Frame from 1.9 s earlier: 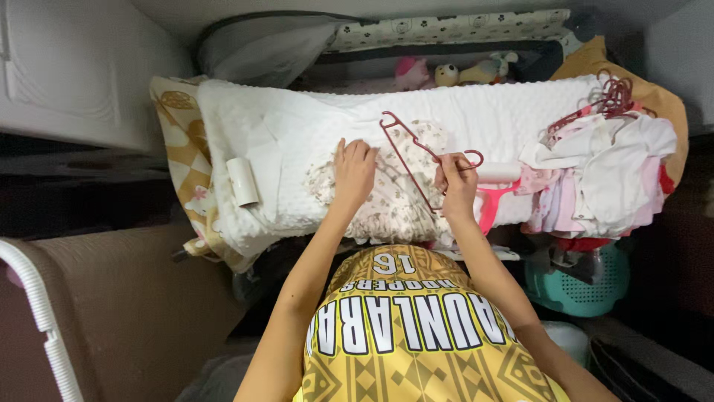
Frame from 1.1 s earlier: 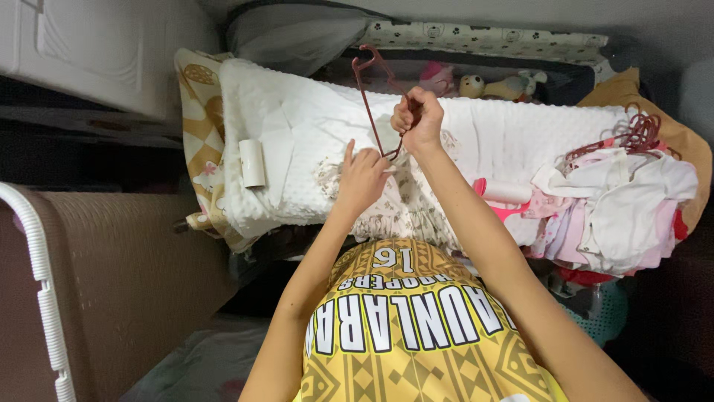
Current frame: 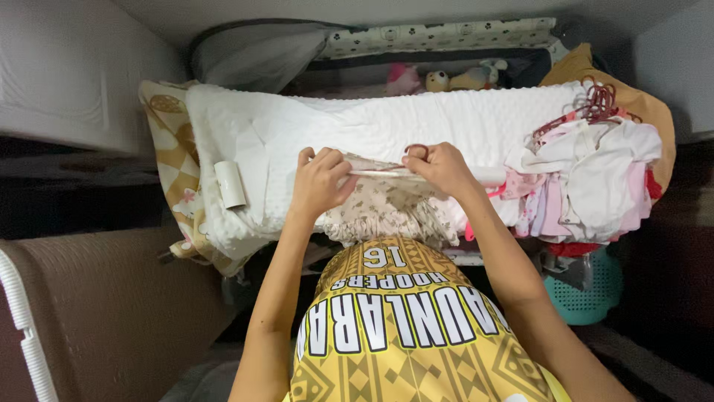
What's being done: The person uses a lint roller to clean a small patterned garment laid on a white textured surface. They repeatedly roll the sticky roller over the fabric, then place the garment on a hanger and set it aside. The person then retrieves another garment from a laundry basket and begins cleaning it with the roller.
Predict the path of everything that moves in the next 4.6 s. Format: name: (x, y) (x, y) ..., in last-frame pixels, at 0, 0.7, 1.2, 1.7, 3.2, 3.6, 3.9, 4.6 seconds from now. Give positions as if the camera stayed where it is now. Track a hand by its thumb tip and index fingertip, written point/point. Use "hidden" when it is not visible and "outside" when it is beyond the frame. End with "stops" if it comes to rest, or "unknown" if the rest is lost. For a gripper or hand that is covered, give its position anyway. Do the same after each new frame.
maroon plastic hanger: (390, 168) (404, 192) (479, 257) (594, 348) outside outside stops
white floral baby dress: (385, 207) (389, 230) (462, 275) (630, 366) outside outside outside outside
left hand: (356, 178)/(345, 177) (366, 189)/(364, 184) (416, 233)/(405, 220) (517, 257)/(500, 261) outside (709, 167)/outside (697, 177)/(708, 141) (685, 193)/(702, 161)
right hand: (405, 159)/(423, 172) (420, 194)/(429, 193) (497, 272)/(507, 274) (596, 358)/(606, 358) outside outside outside outside

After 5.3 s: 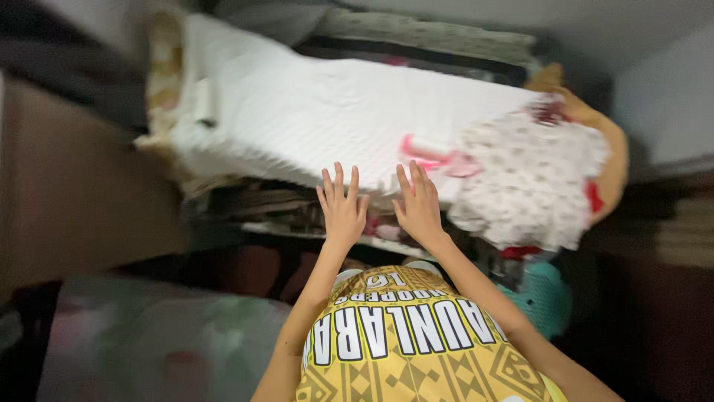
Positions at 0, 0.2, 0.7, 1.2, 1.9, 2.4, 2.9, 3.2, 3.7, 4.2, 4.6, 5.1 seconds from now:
cream garment with peach print: hidden hidden hidden hidden hidden hidden hidden (82, 69) (92, 82) (51, 50) outside outside
fluffy pink garment: hidden hidden (20, 68) (20, 68) (65, 81) (94, 112) (115, 127) (138, 151) (113, 129) (81, 123) stops
left hand: (366, 195)/(356, 168) (302, 181)/(282, 153) (233, 161)/(202, 132) (101, 99)/(80, 70) (147, 103)/(145, 65) (138, 169)/(153, 166) (182, 129)/(190, 118) (190, 152)/(192, 150) (206, 129)/(211, 116) (183, 92)/(191, 102) (64, 5)/(94, 39) (80, 55)/(119, 45)
right hand: (395, 202)/(401, 165) (327, 183)/(321, 145) (242, 165)/(213, 125) (130, 70)/(86, 49) (92, 54)/(90, 44) (93, 51)/(81, 36) (82, 48)/(79, 38) (86, 46)/(79, 35) (87, 45)/(78, 30) (80, 45)/(72, 29) (34, 30)/(45, 10) (146, 70)/(157, 62)

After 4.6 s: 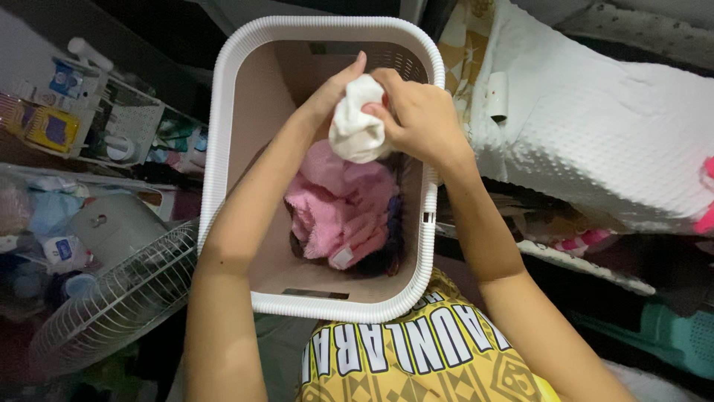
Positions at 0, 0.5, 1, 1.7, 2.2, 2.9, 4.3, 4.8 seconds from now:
cream garment with peach print: (359, 121) (644, 294) outside hidden outside outside outside outside
left hand: (359, 55)/(383, 93) (499, 154)/(502, 122) (662, 198)/(632, 170) outside outside/(710, 179) (678, 117)/(701, 80) (671, 123)/outside (666, 121)/outside
right hand: (369, 106)/(377, 75) (490, 138)/(493, 123) (632, 199)/(627, 182) outside outside outside outside outside

